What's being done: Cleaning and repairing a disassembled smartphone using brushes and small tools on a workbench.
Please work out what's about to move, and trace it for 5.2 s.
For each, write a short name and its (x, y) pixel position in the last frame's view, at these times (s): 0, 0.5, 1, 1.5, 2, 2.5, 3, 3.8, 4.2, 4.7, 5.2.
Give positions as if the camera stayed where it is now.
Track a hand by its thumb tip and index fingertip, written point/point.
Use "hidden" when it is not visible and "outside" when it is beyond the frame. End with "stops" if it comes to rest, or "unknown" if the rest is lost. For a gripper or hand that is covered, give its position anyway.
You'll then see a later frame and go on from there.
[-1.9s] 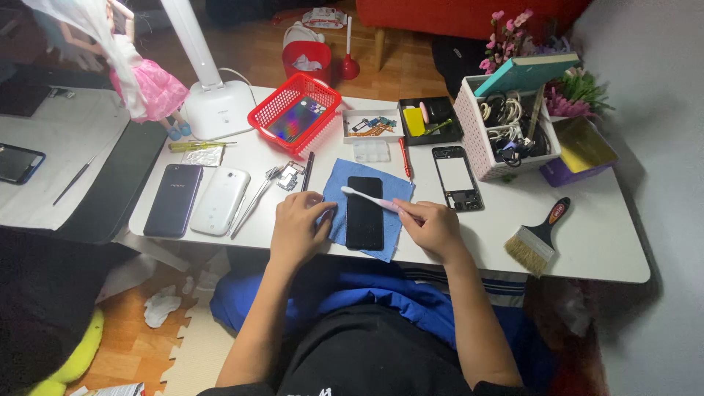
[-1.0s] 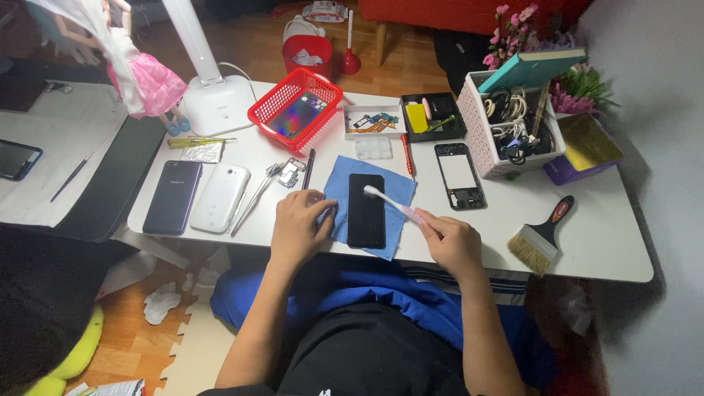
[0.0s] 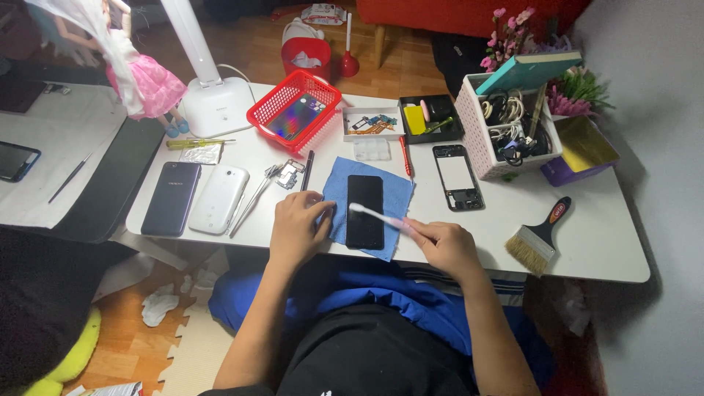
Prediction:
pink and white toothbrush: (394, 222) (391, 211) (400, 209) (406, 204) (408, 209) (410, 211) (411, 226) (464, 184) (387, 154) (401, 162) (391, 191)
right hand: (411, 234)/(403, 220) (409, 224)/(401, 210) (416, 223)/(410, 208) (423, 220)/(417, 206) (425, 223)/(418, 209) (426, 224)/(421, 212) (430, 235)/(423, 224) (419, 183)/(424, 177) (364, 172)/(373, 171) (378, 171)/(384, 166) (405, 196)/(395, 187)

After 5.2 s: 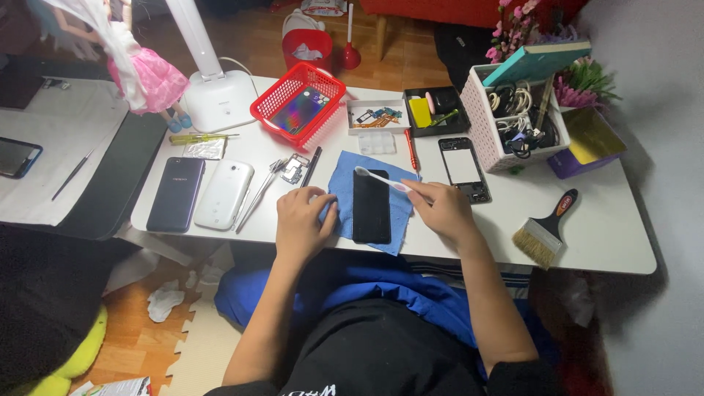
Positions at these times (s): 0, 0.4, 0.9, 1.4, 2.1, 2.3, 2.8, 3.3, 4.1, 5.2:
pink and white toothbrush: (398, 186) (407, 233) (397, 222) (404, 236) (412, 222) (413, 237) (411, 205) (418, 223) (425, 226) (327, 215)
left hand: (334, 205)/(332, 200) (334, 204)/(332, 199) (335, 203)/(333, 198) (335, 204)/(333, 199) (335, 204)/(333, 199) (334, 203)/(332, 198) (334, 203)/(332, 198) (334, 204)/(332, 199) (334, 205)/(332, 200) (282, 186)/(326, 184)
right hand: (412, 190)/(402, 181) (417, 242)/(409, 232) (406, 225)/(404, 228) (414, 242)/(409, 239) (422, 234)/(418, 227) (428, 244)/(421, 238) (422, 218)/(419, 209) (432, 233)/(428, 226) (435, 233)/(433, 226) (345, 236)/(333, 222)

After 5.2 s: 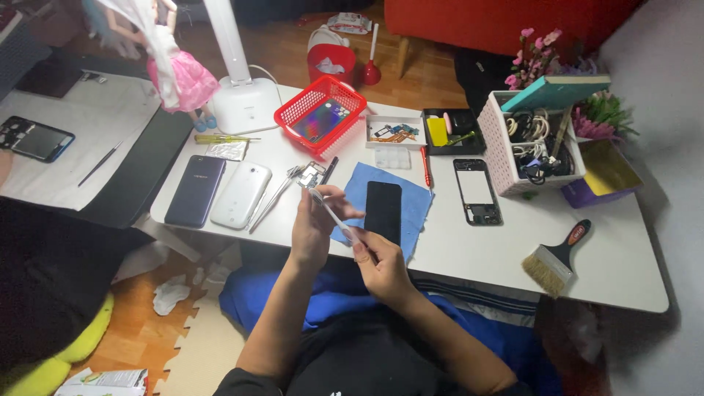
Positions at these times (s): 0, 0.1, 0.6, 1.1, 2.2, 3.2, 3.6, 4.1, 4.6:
pink and white toothbrush: (340, 221) (333, 224) (301, 213) (304, 212) (445, 205) (421, 214) (420, 213) (413, 217) (416, 220)
left hand: (299, 189)/(341, 192) (297, 187)/(321, 198) (281, 178)/(299, 173) (301, 190)/(305, 179) (369, 220)/(369, 205) (357, 208)/(360, 198) (349, 214)/(359, 199) stops
right hand: (355, 243)/(345, 228) (343, 239)/(332, 226) (307, 224)/(298, 251) (311, 227)/(303, 254) (447, 216)/(436, 208) (432, 233)/(435, 215) (428, 228)/(429, 215) (432, 229)/(423, 219) (436, 229)/(428, 222)

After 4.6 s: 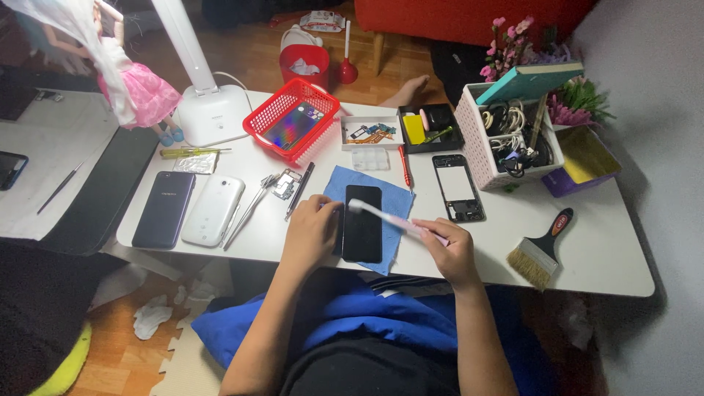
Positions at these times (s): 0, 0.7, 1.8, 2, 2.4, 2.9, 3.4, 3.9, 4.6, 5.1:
pink and white toothbrush: (399, 222) (405, 236) (412, 243) (415, 232) (405, 242) (395, 250) (406, 250) (435, 255) (304, 206) (256, 201)
left hand: (333, 217)/(339, 206) (332, 221)/(340, 206) (333, 220)/(340, 206) (332, 221)/(340, 206) (332, 220)/(339, 207) (331, 218)/(339, 207) (331, 219)/(339, 208) (332, 219)/(340, 206) (241, 180)/(296, 169) (215, 125)/(235, 162)
right hand: (420, 231)/(412, 224) (427, 246)/(418, 236) (436, 252)/(426, 244) (434, 246)/(425, 234) (430, 252)/(419, 242) (422, 255)/(410, 247) (434, 255)/(425, 247) (460, 261)/(451, 254) (330, 233)/(316, 230) (275, 216)/(271, 239)

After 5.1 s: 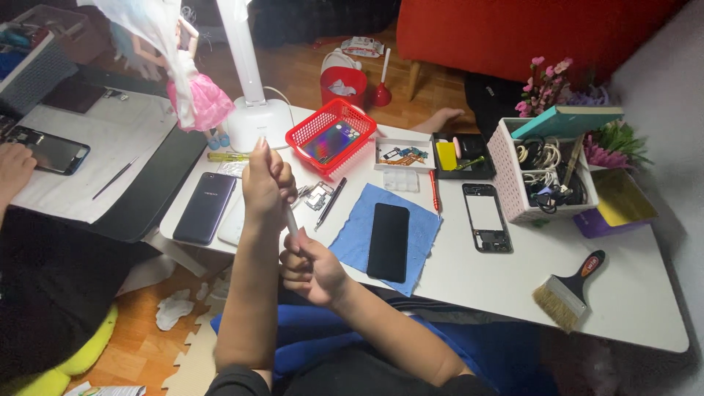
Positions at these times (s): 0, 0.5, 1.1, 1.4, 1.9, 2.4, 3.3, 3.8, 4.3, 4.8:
pink and white toothbrush: (287, 210) (289, 215) (291, 217) (293, 218) (297, 220) (292, 214) (295, 224) (295, 223) (290, 219) (292, 225)
left hand: (259, 137)/(273, 172) (273, 155)/(293, 179) (278, 165)/(291, 178) (285, 171)/(292, 178) (293, 180)/(301, 176) (263, 159)/(298, 155) (284, 178)/(299, 168) (288, 183)/(299, 169) (271, 166)/(293, 170) (274, 181)/(290, 180)
right hand: (302, 226)/(296, 248) (302, 239)/(301, 260) (306, 242)/(306, 261) (308, 242)/(307, 260) (312, 244)/(310, 263) (314, 243)/(314, 263) (309, 250)/(310, 272) stops

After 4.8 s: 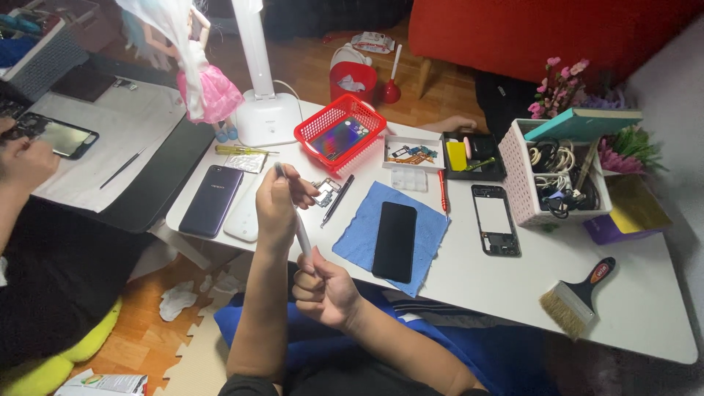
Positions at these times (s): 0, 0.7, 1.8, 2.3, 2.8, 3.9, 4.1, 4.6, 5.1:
pink and white toothbrush: (298, 223) (294, 224) (297, 229) (317, 220) (431, 241) (425, 240) (423, 243) (427, 244) (417, 264)
left hand: (282, 178)/(298, 177) (274, 168)/(299, 171) (289, 195)/(299, 181) (323, 199)/(333, 181) (362, 233)/(371, 229) (368, 235)/(369, 236) stops
right hand: (314, 248)/(313, 271) (313, 248)/(312, 273) (311, 252)/(313, 274) (332, 245)/(335, 272) (450, 260)/(446, 258) (442, 257)/(439, 250) (443, 258)/(440, 253) (444, 263)/(440, 255) (439, 273)/(433, 268)

